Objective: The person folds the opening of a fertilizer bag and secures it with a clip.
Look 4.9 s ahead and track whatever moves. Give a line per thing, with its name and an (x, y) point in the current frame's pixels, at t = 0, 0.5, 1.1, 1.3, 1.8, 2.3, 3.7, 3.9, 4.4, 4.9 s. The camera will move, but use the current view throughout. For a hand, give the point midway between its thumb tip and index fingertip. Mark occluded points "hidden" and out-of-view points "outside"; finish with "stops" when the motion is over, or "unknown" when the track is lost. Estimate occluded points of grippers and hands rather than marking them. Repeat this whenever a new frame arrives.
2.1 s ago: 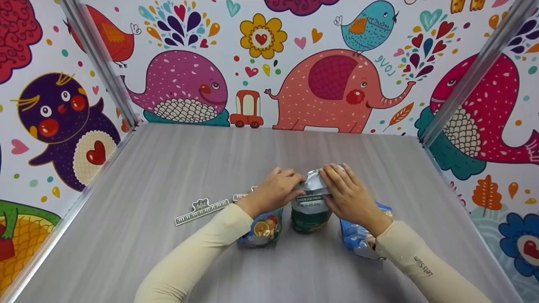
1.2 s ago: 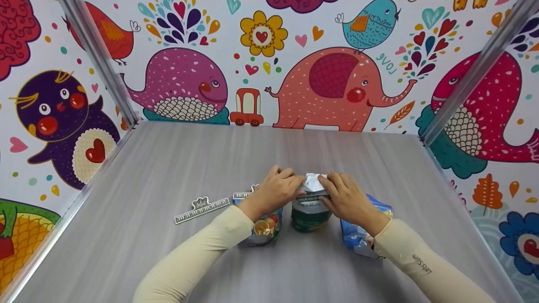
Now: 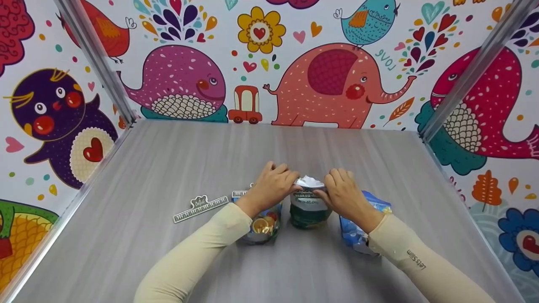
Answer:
right hand: (321, 193) (320, 192) (321, 192) (320, 192) (322, 192) (322, 193) (336, 192) stops

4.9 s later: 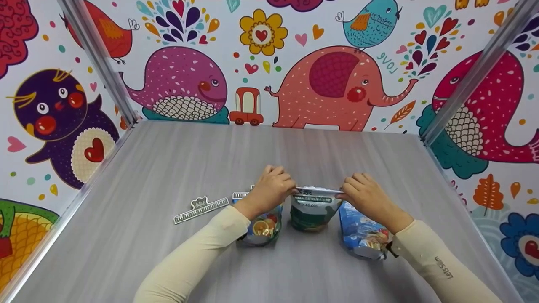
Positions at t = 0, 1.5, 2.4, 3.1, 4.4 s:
left hand: (297, 193) (281, 198) (238, 186) (207, 194) (200, 209)

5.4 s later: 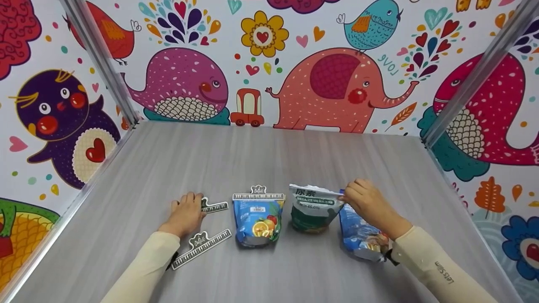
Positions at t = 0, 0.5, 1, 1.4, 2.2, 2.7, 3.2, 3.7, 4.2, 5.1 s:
piano-key patterned clip: (200, 208) (202, 208) (202, 209) (199, 201) (228, 195) (243, 193) (255, 189) (272, 185) (278, 179) (295, 183)
left hand: (203, 208) (206, 208) (208, 209) (211, 202) (241, 198) (254, 196) (265, 191) (283, 189) (291, 184) (307, 190)

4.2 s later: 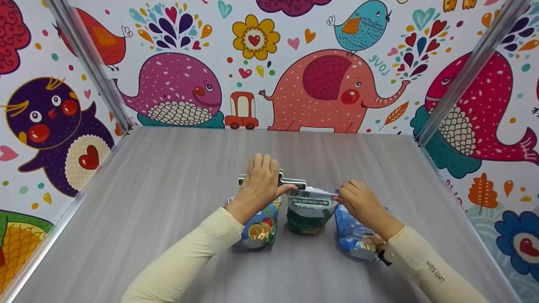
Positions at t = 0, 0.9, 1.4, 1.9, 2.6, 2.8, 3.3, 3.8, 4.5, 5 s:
piano-key patterned clip: (272, 181) (290, 185) (298, 187) (299, 188) (301, 189) (306, 189) (312, 190) stops
left hand: (285, 185) (302, 191) (310, 192) (311, 193) (314, 194) (318, 195) (325, 195) stops

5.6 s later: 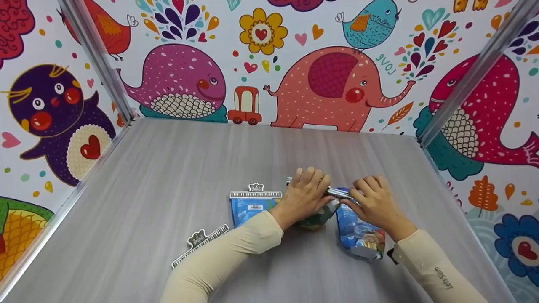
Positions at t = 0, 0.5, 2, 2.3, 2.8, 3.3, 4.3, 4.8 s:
left hand: (331, 192) (324, 191) (295, 192) stops

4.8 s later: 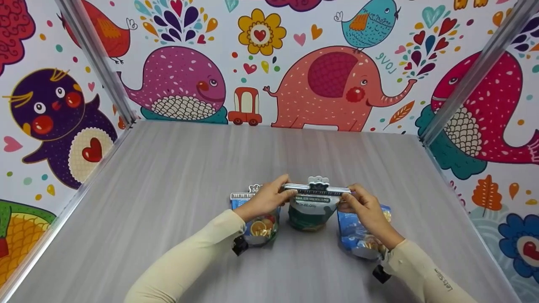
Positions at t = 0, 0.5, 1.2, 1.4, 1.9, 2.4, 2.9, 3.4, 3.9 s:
green and white fertilizer bag: (312, 209) (312, 209) (311, 215) (311, 217) (311, 217) (311, 215) (311, 215) (308, 216) (307, 220)
left hand: (294, 195) (291, 194) (291, 193) (291, 194) (291, 191) (290, 188) (286, 183) (284, 189) (285, 196)

